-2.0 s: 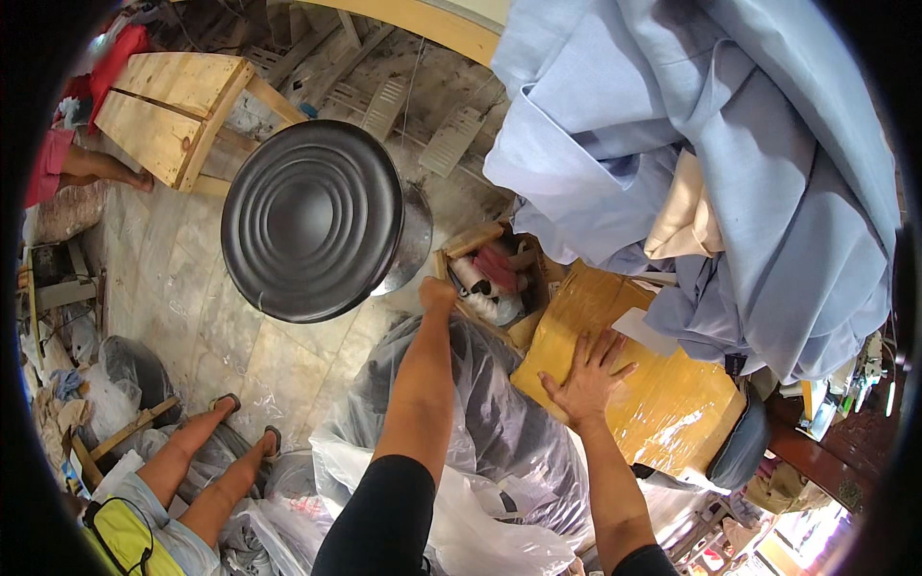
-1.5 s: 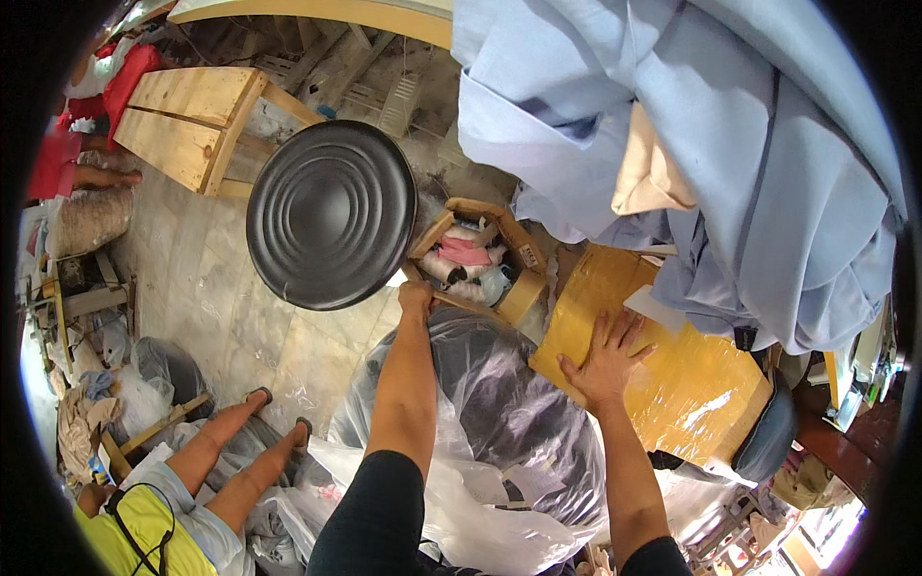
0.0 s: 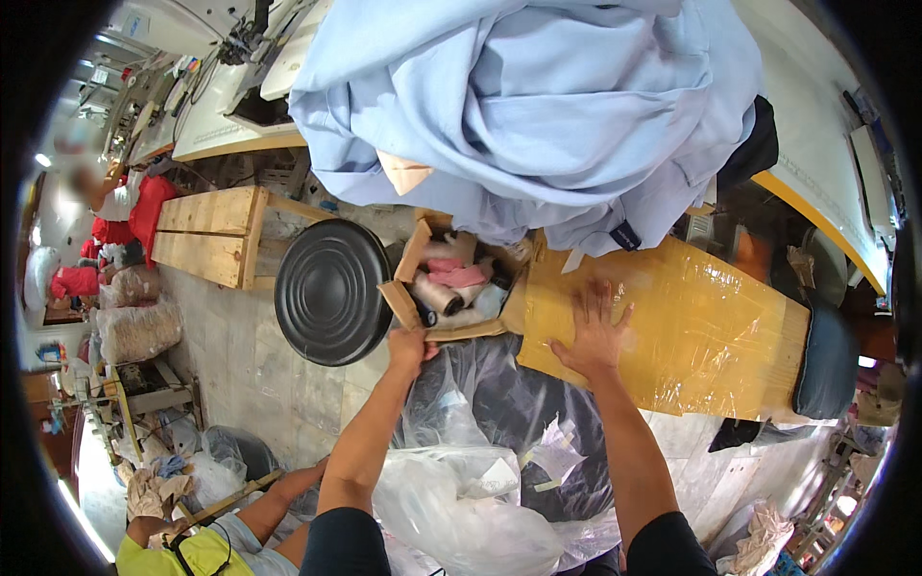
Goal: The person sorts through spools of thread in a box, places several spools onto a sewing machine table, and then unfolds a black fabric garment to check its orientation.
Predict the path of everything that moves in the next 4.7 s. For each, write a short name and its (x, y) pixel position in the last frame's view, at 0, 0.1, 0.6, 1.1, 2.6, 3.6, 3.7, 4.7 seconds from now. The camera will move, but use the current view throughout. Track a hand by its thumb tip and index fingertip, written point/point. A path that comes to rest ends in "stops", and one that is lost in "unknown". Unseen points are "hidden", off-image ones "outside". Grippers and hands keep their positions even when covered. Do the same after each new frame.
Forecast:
open cardboard box: (455, 282) (456, 281) (440, 287) (413, 298) (791, 353) (835, 402) (835, 402) (800, 389)
left hand: (424, 327)/(430, 334) (418, 327)/(424, 334) (390, 335)/(394, 341) (396, 366)/(404, 375) (749, 401)/(727, 417) outside outside (779, 429)/(779, 398)
right hand: (554, 343)/(575, 291) (557, 343)/(575, 295) (563, 341)/(578, 297) (524, 320)/(552, 280) (800, 427)/(796, 420) (878, 380)/(872, 369) (876, 371)/(869, 364) (823, 293)/(809, 288)

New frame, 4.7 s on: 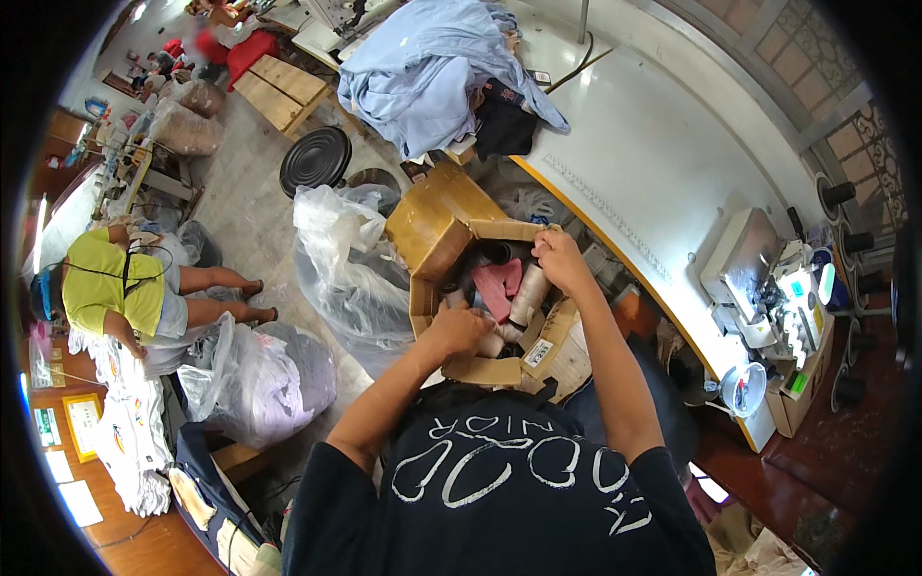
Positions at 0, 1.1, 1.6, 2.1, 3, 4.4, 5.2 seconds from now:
light blue thread spool: hidden (517, 271) (701, 227) stops
light blue thread spool: hidden hidden hidden hidden (494, 290) (691, 240) (691, 240)
light blue thread spool: hidden hidden hidden hidden hidden (499, 296) (686, 277)
left hand: (478, 339)/(490, 318) (484, 277)/(483, 271) (454, 280)/(450, 280) (490, 277)/(489, 260) (493, 310)/(479, 283) (495, 307)/(473, 291) (488, 312)/(480, 288)
right hand: (533, 243)/(531, 242) (544, 273)/(540, 250) (699, 215)/(721, 212) (649, 270)/(663, 256) (487, 305)/(490, 258) (549, 311)/(560, 272) (673, 274)/(693, 272)

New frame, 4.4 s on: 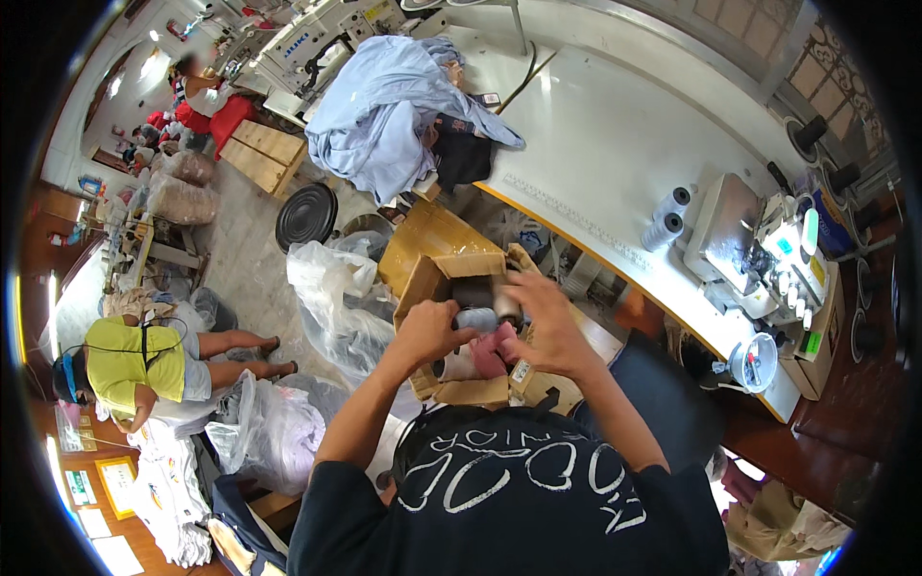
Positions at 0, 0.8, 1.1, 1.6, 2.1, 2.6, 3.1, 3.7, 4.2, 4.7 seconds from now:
light blue thread spool: (475, 320) (669, 265) (674, 252) (666, 249) stops
light blue thread spool: hidden hidden (470, 310) (492, 280) (667, 272) (638, 199) (638, 191) (631, 187) stops
light blue thread spool: hidden hidden hidden hidden hidden hidden (464, 241) (641, 232) (631, 212) (631, 212)
left hand: (476, 330)/(455, 318) (482, 335)/(473, 313) (451, 325)/(444, 297) (473, 289)/(473, 260) (534, 328)/(535, 317) (514, 324)/(524, 312) (473, 258)/(461, 225) (498, 295)/(494, 292) (526, 341)/(526, 323) (502, 372)/(508, 352)
right hand: (525, 326)/(526, 287) (657, 264)/(678, 257) (653, 259)/(685, 252) (502, 311)/(507, 277) (660, 278)/(660, 269) (618, 206)/(640, 194) (623, 211)/(652, 193) (625, 230)/(652, 217) (616, 266)/(637, 258) (541, 348)/(560, 304)

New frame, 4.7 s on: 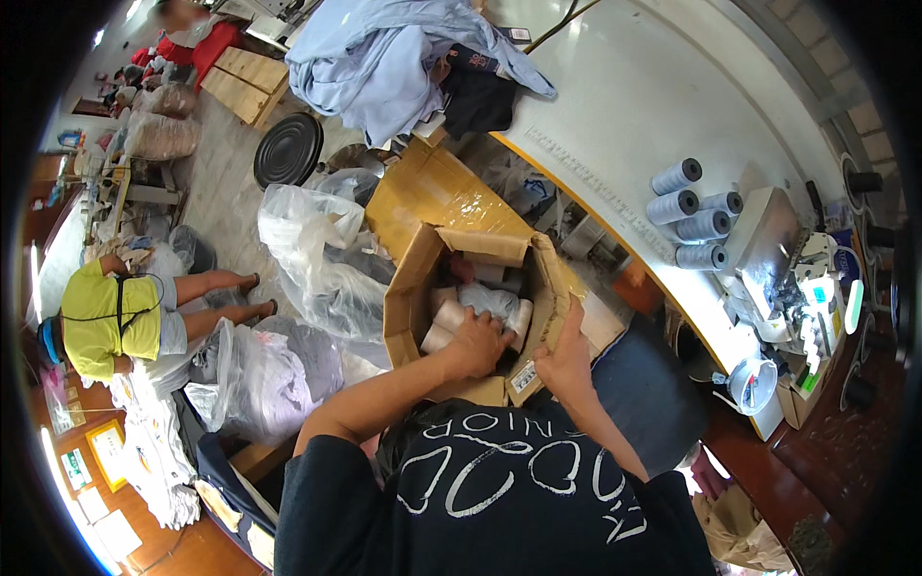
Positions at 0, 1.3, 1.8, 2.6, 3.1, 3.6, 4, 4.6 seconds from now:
large light blue thread spool: hidden hidden hidden hidden (479, 316) (592, 286) (546, 302) (648, 274)
left hand: (498, 353)/(505, 330) (450, 312)/(455, 290) (500, 368)/(498, 363) (490, 348)/(498, 337) (457, 351)/(443, 288) (425, 350)/(421, 350) (529, 349)/(537, 314) (566, 341)/(563, 339)
right hand: (547, 342)/(574, 295) (552, 349)/(574, 298) (544, 349)/(570, 301) (530, 335)/(557, 297) (522, 356)/(532, 292) (594, 324)/(616, 297) (577, 323)/(579, 288) (682, 310)/(638, 262)

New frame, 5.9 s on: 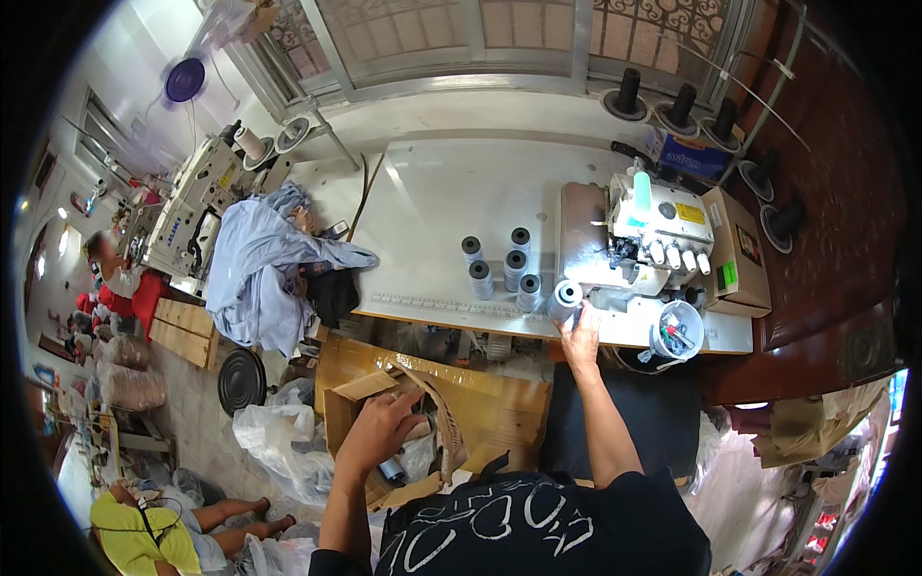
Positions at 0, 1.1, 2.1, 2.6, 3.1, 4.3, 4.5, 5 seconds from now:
open cardboard box: (396, 432) (396, 432) (410, 420) (405, 431) (387, 405) hidden hidden hidden
light blue thread spool: (473, 252) (370, 397) hidden hidden hidden hidden hidden hidden
left hand: (421, 423)/(418, 395) (324, 485)/(311, 472) (415, 440)/(403, 437) (396, 463)/(399, 461) (397, 452)/(400, 438) (384, 324)/(388, 325) (368, 326)/(370, 327) (359, 309)/(359, 313)
right hand: (565, 322)/(583, 303) (396, 382)/(394, 367) (438, 437)/(422, 405) (440, 453)/(435, 413) (395, 427)/(397, 420) (442, 332)/(424, 300) (445, 334)/(427, 303) (450, 341)/(441, 314)

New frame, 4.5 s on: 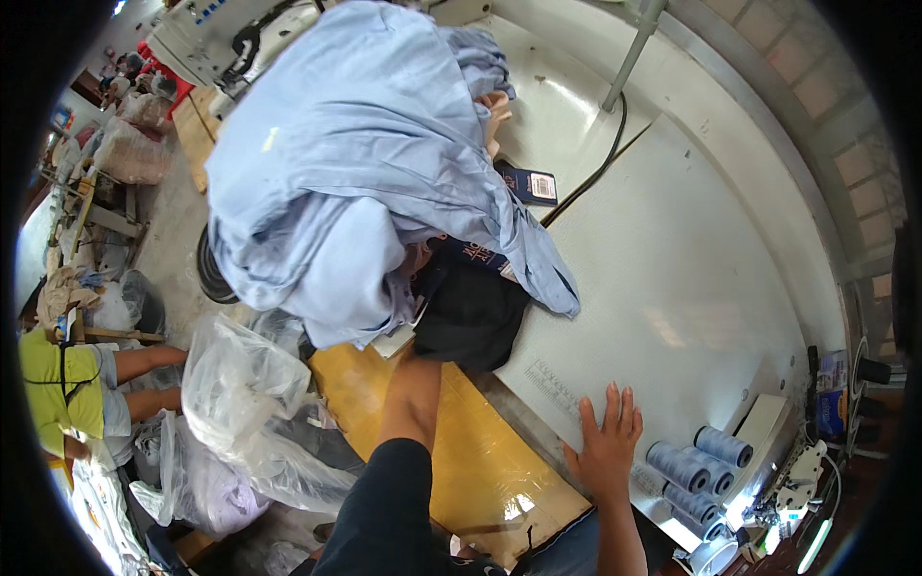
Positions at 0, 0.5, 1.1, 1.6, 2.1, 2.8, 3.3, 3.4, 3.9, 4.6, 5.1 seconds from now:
dark seat cushion: (611, 564) (611, 564) (611, 564) (604, 565) (569, 546) (558, 536) (563, 516) stops
black fabric garment: hidden hidden hidden (513, 557) (513, 557) (513, 557) (512, 556) (517, 562) outside outside outside
left hand: (448, 292)/(449, 292) (444, 247)/(439, 248) (499, 417)/(502, 403) (559, 538)/(553, 504) (502, 526)/(506, 494) (558, 563)/(577, 551) (561, 568)/(580, 554) (563, 565)/(579, 550) outside outside outside
right hand: (571, 449)/(586, 405) (570, 460)/(589, 429) (541, 466)/(561, 433) outside outside/(555, 570) outside (500, 546)/(498, 547) (498, 563)/(497, 565) outside outside outside

